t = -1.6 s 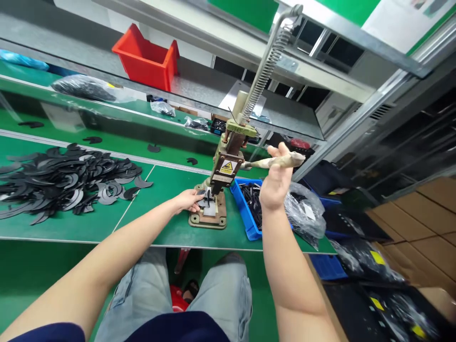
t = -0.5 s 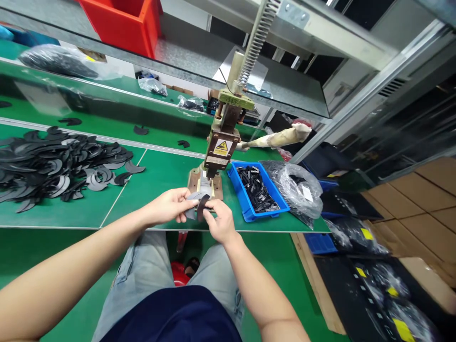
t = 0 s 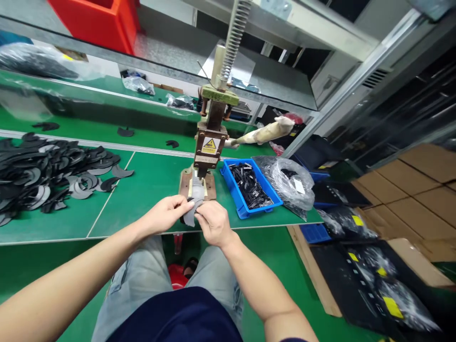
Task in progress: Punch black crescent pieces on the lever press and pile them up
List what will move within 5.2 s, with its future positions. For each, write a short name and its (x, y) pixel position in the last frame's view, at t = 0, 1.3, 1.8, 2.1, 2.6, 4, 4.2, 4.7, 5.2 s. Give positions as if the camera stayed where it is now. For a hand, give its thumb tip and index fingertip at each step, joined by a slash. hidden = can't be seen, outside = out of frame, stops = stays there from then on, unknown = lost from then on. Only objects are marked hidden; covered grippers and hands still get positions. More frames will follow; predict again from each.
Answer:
tape-wrapped press lever: (265, 133) (265, 133) (265, 133) (265, 133) (265, 133) (266, 134) (261, 149) (239, 179) (238, 176)
joined black crescent assembly: (192, 212) hidden hidden hidden (183, 137) stops
small black strip: hidden hidden hidden hidden (243, 199) (194, 182) (197, 183) hidden hidden
black crescent piece: (109, 184) (109, 184) (109, 184) (109, 184) (109, 184) (109, 184) (109, 184) (109, 184) (113, 174)
left hand: (195, 203)/(180, 214) (193, 231)/(188, 233) (195, 232)/(189, 233) (195, 232)/(189, 232) (195, 228)/(192, 229) (188, 183)/(191, 183) (191, 184)/(196, 185) (183, 182)/(186, 181) (123, 178)/(110, 174)
right hand: (196, 216)/(194, 214) (253, 156)/(253, 154) (245, 198)/(247, 193) (248, 194)/(250, 192) (243, 201)/(245, 203) (255, 149)/(267, 121) (249, 150)/(253, 144) (232, 192)/(232, 192) (230, 195)/(235, 191)

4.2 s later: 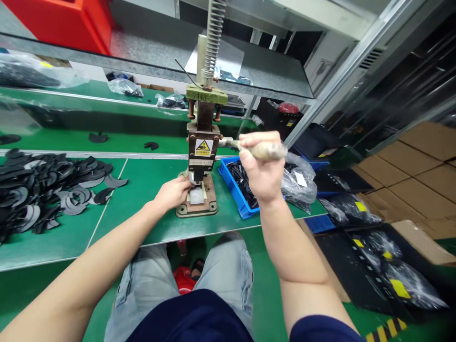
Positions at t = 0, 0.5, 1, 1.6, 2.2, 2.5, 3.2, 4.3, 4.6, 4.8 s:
tape-wrapped press lever: (256, 149) (237, 181) (235, 179) (237, 179) (237, 181) (237, 183) (235, 180) stops
black crescent piece: (103, 196) (103, 196) (104, 186) (136, 201) (182, 185) (185, 181) (189, 184) stops
black crescent piece: hidden hidden hidden hidden hidden hidden hidden hidden (109, 190) (123, 198)
left hand: (188, 188)/(194, 188) (179, 187)/(183, 185) (116, 188)/(102, 186) (145, 187)/(142, 194) (184, 187)/(183, 193) (189, 184)/(182, 188) (196, 183)/(193, 186) (108, 183)/(101, 177) (109, 198)/(105, 192) (116, 201)/(114, 198)
right hand: (243, 152)/(246, 144) (230, 196)/(230, 196) (228, 199)/(233, 195) (227, 197)/(233, 196) (228, 198)/(233, 198) (228, 198)/(233, 198) stops

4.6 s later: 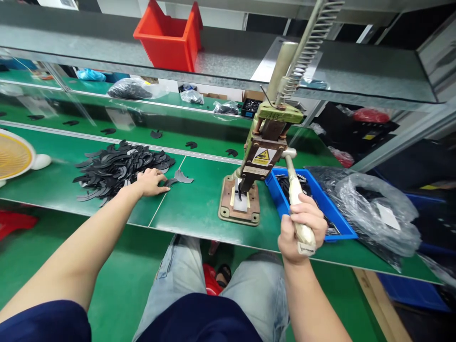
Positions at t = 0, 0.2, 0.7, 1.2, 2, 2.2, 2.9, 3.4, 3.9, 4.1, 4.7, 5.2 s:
tape-wrapped press lever: (297, 199) (296, 200) (298, 201) (297, 203) (297, 202) (297, 202) (331, 184) (357, 152) stops
black crescent piece: (239, 192) (239, 192) (239, 192) (239, 192) (239, 192) (239, 192) (242, 194) (243, 212) (245, 232) (246, 231) (260, 244) (290, 195)
black crescent piece: (170, 181) (178, 190) (183, 190) (218, 193) (232, 188) (232, 189) (232, 191) (232, 204) (233, 221) (231, 226) (241, 240) hidden
left hand: (169, 188)/(166, 182) (173, 192)/(172, 189) (184, 197)/(186, 192) (225, 190)/(217, 191) (237, 192)/(231, 191) (237, 192)/(231, 191) (239, 192)/(233, 192) (239, 209)/(225, 209) (242, 223)/(229, 224) (239, 220)/(228, 217) (250, 232)/(241, 231) (235, 241)/(228, 245)
right hand: (282, 215)/(293, 219) (283, 216)/(293, 219) (284, 217)/(293, 220) (285, 218)/(293, 221) (286, 218)/(293, 221) (286, 218)/(294, 222) (313, 191)/(342, 169) (248, 218)/(250, 209) (240, 227)/(239, 226) (241, 232)/(239, 228) (251, 243)/(247, 238) (289, 191)/(286, 191)

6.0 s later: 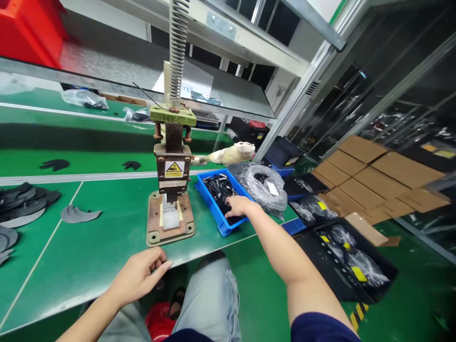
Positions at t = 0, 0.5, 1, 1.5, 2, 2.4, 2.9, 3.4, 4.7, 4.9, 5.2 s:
tape-wrapped press lever: (228, 155) (228, 155) (228, 155) (228, 155) (228, 155) (228, 155) (223, 187) (210, 199) (211, 202) stops
small black strip: hidden (230, 203) (215, 215) (176, 252) (153, 222) (165, 206) (168, 206) hidden hidden hidden hidden
black crescent piece: (79, 216) (79, 216) (79, 216) (79, 216) (79, 216) (79, 216) (79, 216) (62, 211) (144, 210) (156, 198) (162, 204)
left hand: (169, 263)/(163, 267) (170, 264)/(163, 268) (177, 255)/(175, 245) (179, 258)/(178, 247) (151, 226)/(151, 224) (160, 209)/(163, 208) (161, 208)/(168, 207) (119, 203)/(115, 197) (152, 202)/(144, 209) (163, 200)/(156, 207) (169, 202)/(163, 204)
right hand: (226, 217)/(225, 205) (230, 204)/(228, 204) (218, 212)/(216, 212) (183, 241)/(185, 246) (183, 264)/(176, 263) (230, 189)/(225, 184) (210, 192)/(215, 188) (204, 218)/(206, 219) stops

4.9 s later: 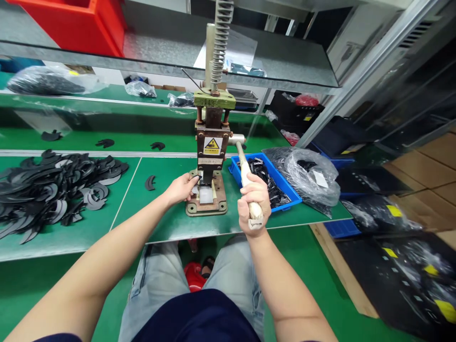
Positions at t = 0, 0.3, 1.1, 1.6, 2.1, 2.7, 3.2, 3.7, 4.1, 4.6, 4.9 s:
tape-wrapped press lever: (249, 183) (248, 184) (248, 181) (248, 180) (247, 181) (246, 181) (247, 181) (248, 182) (247, 180) (257, 170) (274, 127)
black crescent piece: (195, 177) (200, 182) (203, 186) (203, 185) (203, 185) (203, 185) (203, 185) (203, 185) (203, 185) (203, 185) (199, 189)
black crescent piece: (150, 182) (150, 182) (150, 182) (152, 180) (185, 178) (195, 181) (196, 179) (196, 179) (196, 180) (196, 183) (190, 189)
left hand: (200, 179)/(194, 185) (205, 182)/(201, 183) (205, 185)/(205, 183) (156, 185)/(150, 183) (186, 177)/(183, 186) (200, 183)/(194, 185) (202, 183)/(196, 184) (203, 183)/(196, 183) (203, 184)/(197, 184) (203, 183)/(197, 185) (200, 186)/(192, 190)
right hand: (239, 200)/(243, 201) (239, 200)/(243, 201) (239, 200)/(243, 200) (239, 199)/(244, 200) (239, 199)/(244, 200) (239, 199)/(243, 200) (240, 199)/(244, 200) (239, 200)/(244, 199) (240, 199)/(245, 199) (248, 180)/(257, 164) (258, 155)/(267, 140)

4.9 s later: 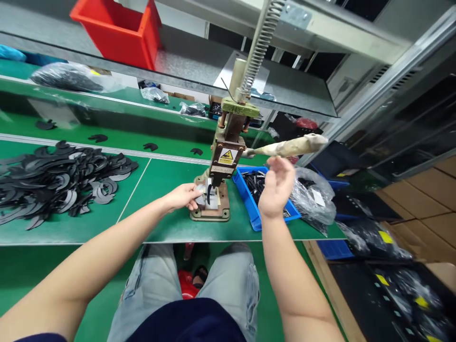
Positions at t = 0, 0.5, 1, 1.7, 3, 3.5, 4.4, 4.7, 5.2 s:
black crescent piece: (209, 194) (216, 219) (214, 222) (217, 230) hidden hidden hidden hidden hidden
black crescent piece: (201, 193) (207, 212) (209, 220) (212, 227) hidden hidden hidden hidden hidden
small black strip: hidden hidden hidden hidden hidden (268, 198) (230, 231) (225, 233) (220, 226)
left hand: (209, 191)/(199, 194) (215, 218)/(203, 219) (210, 214)/(201, 213) (218, 225)/(212, 225) (202, 237)/(196, 239) (203, 236)/(196, 238) (220, 238)/(219, 230) (220, 241)/(219, 232) (220, 231)/(217, 226)
right hand: (270, 170)/(278, 157) (209, 217)/(210, 218) (215, 224)/(213, 221) (220, 228)/(217, 224) (258, 205)/(260, 200) (270, 203)/(266, 197) (234, 235)/(236, 228) (228, 237)/(230, 228) (230, 231)/(227, 223)

